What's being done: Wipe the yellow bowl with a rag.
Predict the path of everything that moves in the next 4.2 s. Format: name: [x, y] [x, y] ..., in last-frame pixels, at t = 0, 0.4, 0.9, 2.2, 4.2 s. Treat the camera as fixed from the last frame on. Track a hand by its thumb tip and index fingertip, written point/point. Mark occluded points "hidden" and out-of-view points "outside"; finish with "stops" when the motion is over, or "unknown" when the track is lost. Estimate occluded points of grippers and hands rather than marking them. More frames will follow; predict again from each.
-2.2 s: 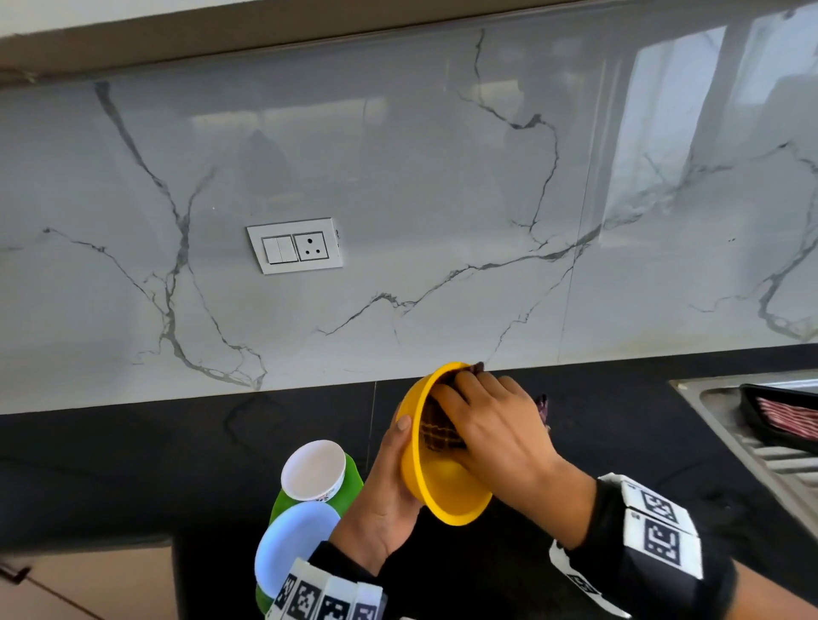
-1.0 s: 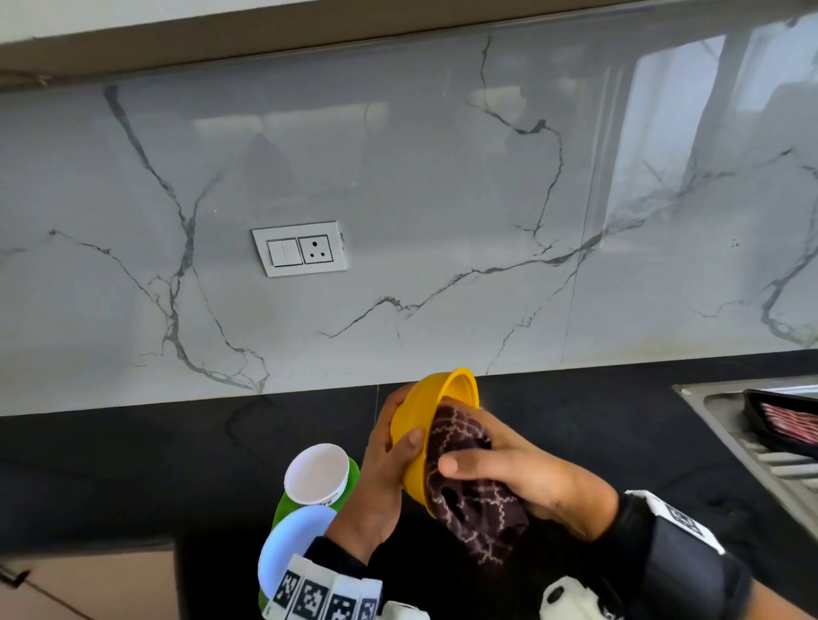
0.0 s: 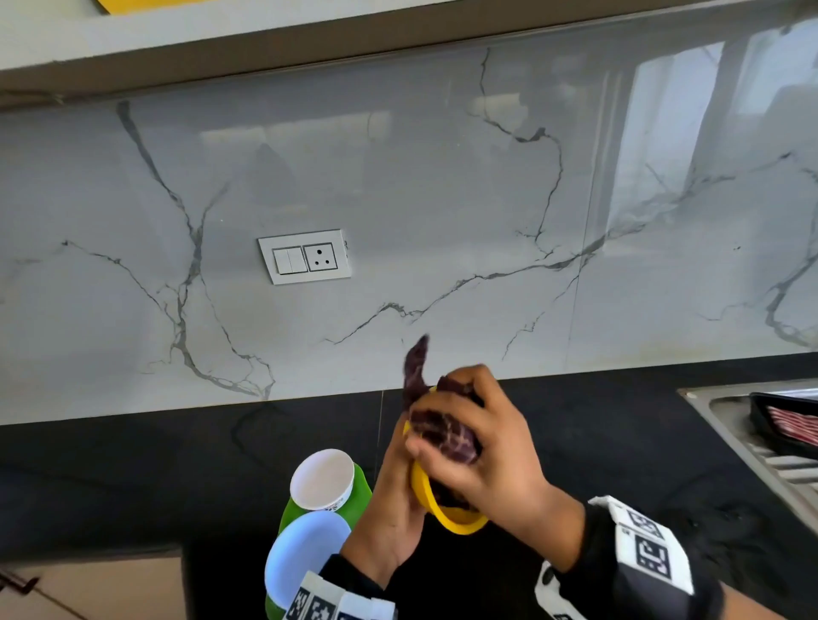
yellow bowl: [445, 470] [434, 441] [406, 412] [433, 439] [429, 419]
dark maroon checked rag: [442, 422] [460, 440] [478, 486] [448, 474] [433, 418]
left hand: [435, 446]/[451, 420] [425, 438]/[418, 396] [377, 404]/[387, 384] [412, 432]/[424, 391] [403, 405]/[416, 381]
right hand: [409, 438]/[416, 403] [443, 400]/[471, 394] [436, 446]/[467, 427] [416, 478]/[414, 459] [429, 433]/[430, 381]

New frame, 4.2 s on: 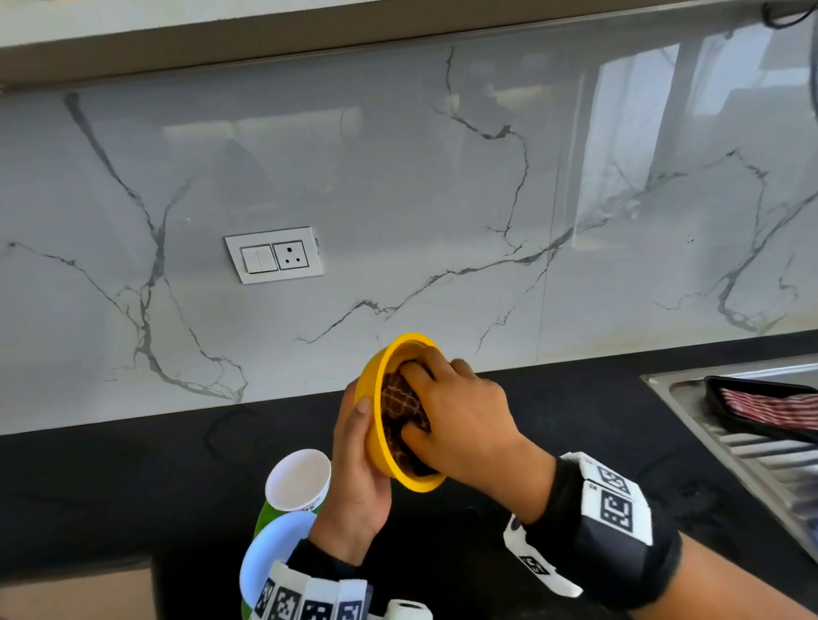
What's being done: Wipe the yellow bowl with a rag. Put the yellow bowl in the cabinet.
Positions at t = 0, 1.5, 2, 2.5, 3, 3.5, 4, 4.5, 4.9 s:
yellow bowl: [400, 413] [482, 455] [536, 435] [541, 427] [584, 415] [631, 406] [567, 348] [491, 278] outside
dark maroon checked rag: [405, 412] [473, 445] [555, 438] [644, 393] [588, 446] [767, 450] hidden hidden hidden
left hand: [372, 400]/[388, 376] [441, 418]/[469, 412] [484, 401]/[525, 413] [476, 396]/[489, 394] [525, 384]/[569, 399] [614, 382]/[560, 380] unknown
right hand: [401, 427]/[401, 376] [464, 445]/[447, 395] [542, 505]/[512, 407] [616, 385]/[610, 350] [588, 486]/[558, 441] [740, 417]/[753, 397] unknown

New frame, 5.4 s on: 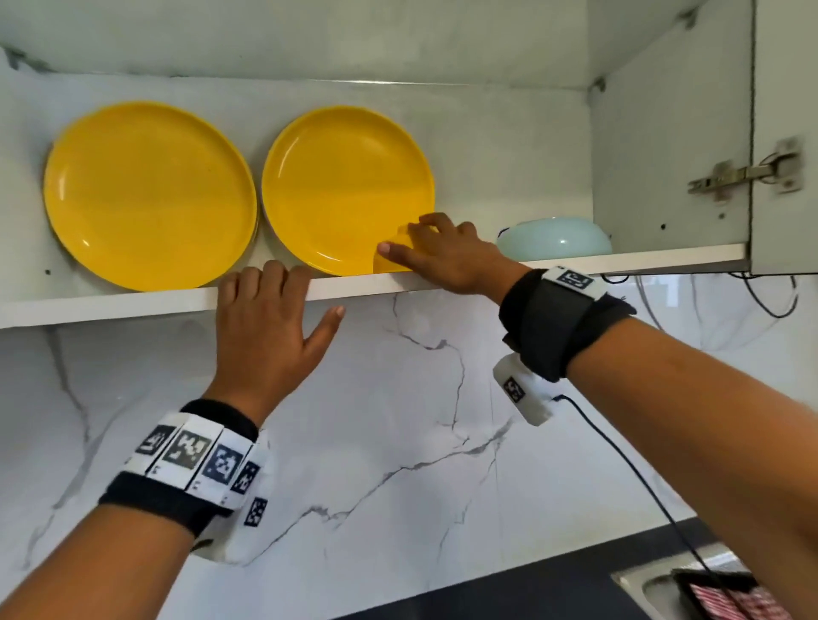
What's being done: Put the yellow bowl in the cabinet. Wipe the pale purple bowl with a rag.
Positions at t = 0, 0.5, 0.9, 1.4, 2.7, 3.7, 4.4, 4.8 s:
left hand: [334, 302]/[294, 291] [327, 303]/[294, 286] [313, 329]/[284, 278] outside outside outside outside outside
right hand: [379, 255]/[406, 232] [387, 256]/[412, 235] [396, 267]/[420, 254] [432, 458]/[448, 412] outside outside [635, 599]/outside outside

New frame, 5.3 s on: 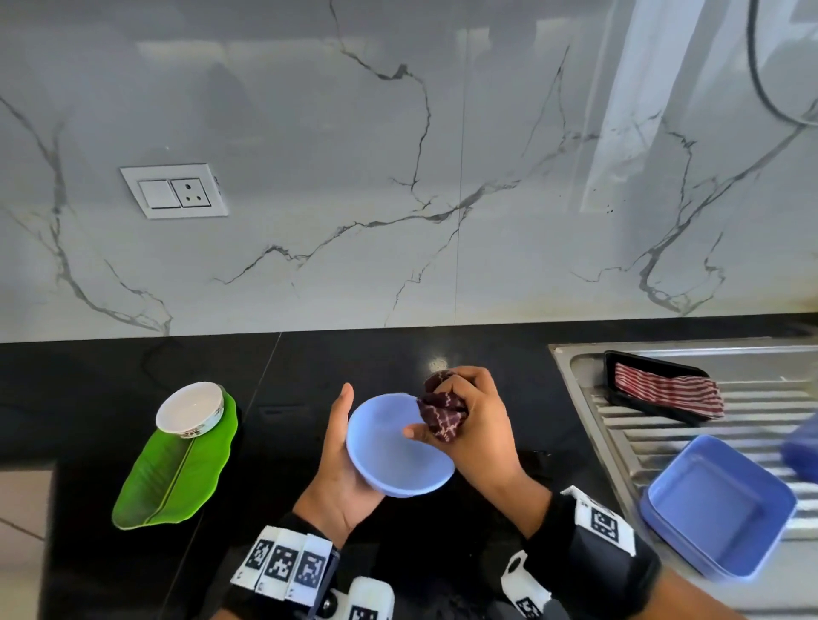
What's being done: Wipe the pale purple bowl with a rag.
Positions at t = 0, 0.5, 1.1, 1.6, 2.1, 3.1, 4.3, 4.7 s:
dark maroon checked rag: [444, 409] [419, 353] [357, 416] [355, 449] [391, 473] [374, 446] [389, 439] [376, 424]
pale purple bowl: [399, 445] [376, 431] [366, 461] [358, 461] [373, 465] [368, 462] [376, 451] [368, 435]
left hand: [353, 384]/[409, 402] [324, 387]/[369, 383] [330, 402]/[378, 393] [344, 394]/[370, 385] [368, 425]/[393, 404] [371, 399]/[393, 399] [369, 409]/[387, 387] [359, 391]/[381, 369]
right hand: [399, 435]/[427, 405] [430, 325]/[429, 295] [356, 484]/[361, 421] [339, 455]/[339, 404] [391, 532]/[389, 524] [378, 491]/[367, 477] [386, 479]/[363, 464] [370, 439]/[346, 409]

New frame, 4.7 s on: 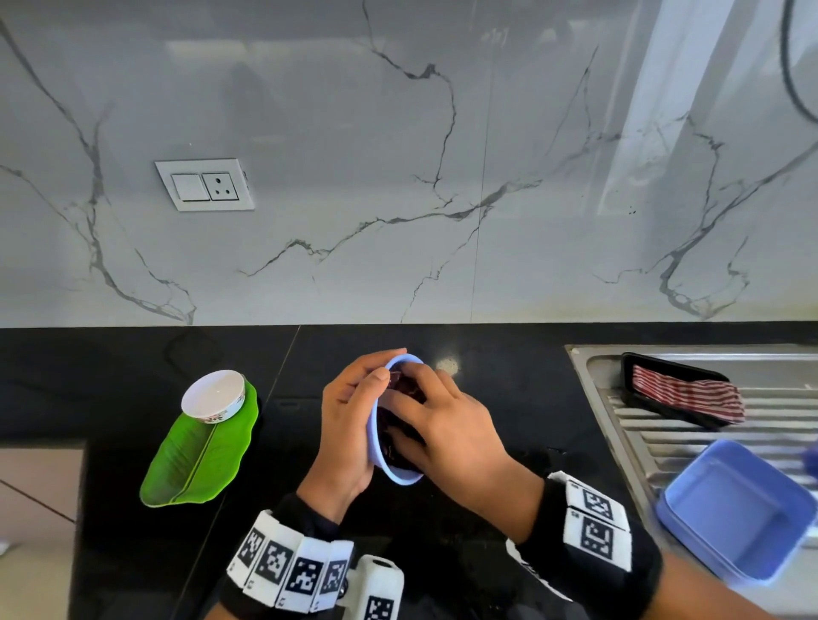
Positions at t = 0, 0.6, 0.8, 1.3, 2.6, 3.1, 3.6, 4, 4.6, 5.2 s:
dark maroon checked rag: [400, 412] [462, 435] [485, 387] [374, 375] [319, 299] [318, 393] [265, 363] [295, 398] [331, 415] [268, 383]
pale purple bowl: [394, 421] [400, 415] [408, 403] [347, 398] [292, 361] [268, 351] [256, 341] [259, 360] [273, 411] [198, 408]
left hand: [386, 378]/[406, 359] [378, 369]/[399, 361] [358, 381]/[372, 384] [331, 350]/[382, 376] [278, 412]/[283, 421] [278, 380]/[276, 394] [215, 333]/[281, 355] [244, 385]/[251, 407] [254, 420]/[219, 437] [155, 341]/[247, 356]
right hand: [394, 426]/[371, 396] [420, 445]/[402, 403] [454, 394]/[447, 350] [375, 448]/[346, 401] [344, 307]/[311, 312] [340, 340]/[301, 347] [224, 395]/[233, 368] [309, 325]/[281, 355] [294, 424]/[308, 389] [250, 417]/[239, 379]

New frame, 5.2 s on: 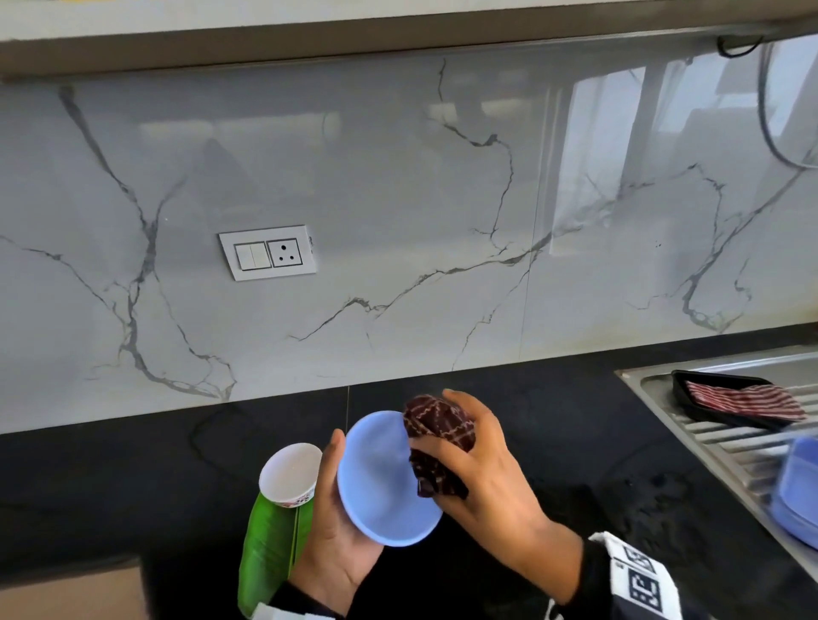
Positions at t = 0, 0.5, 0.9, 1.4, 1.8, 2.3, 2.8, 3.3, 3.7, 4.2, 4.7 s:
dark maroon checked rag: [438, 441] [391, 449] [401, 510] [434, 441] [396, 448] [407, 535] [426, 483] [421, 493] [420, 500] [436, 471] [430, 472]
pale purple bowl: [390, 478] [383, 474] [378, 467] [381, 479] [381, 483] [391, 495] [391, 476] [397, 485] [402, 471] [405, 442] [398, 447]
left hand: [346, 410]/[411, 416] [351, 441]/[386, 409] [369, 453]/[384, 421] [359, 431]/[379, 420] [367, 441]/[401, 433] [389, 458]/[405, 435] [396, 432]/[415, 420] [390, 436]/[420, 421] [420, 449]/[428, 417] [415, 419]/[421, 393] [425, 434]/[411, 392]
right hand: [424, 482]/[409, 441] [392, 452]/[354, 449] [398, 534]/[363, 481] [436, 448]/[425, 399] [390, 487]/[387, 427] [428, 559]/[367, 530] [406, 504]/[373, 445] [401, 507]/[383, 517] [402, 481]/[389, 449] [405, 486]/[407, 431] [415, 474]/[403, 420]

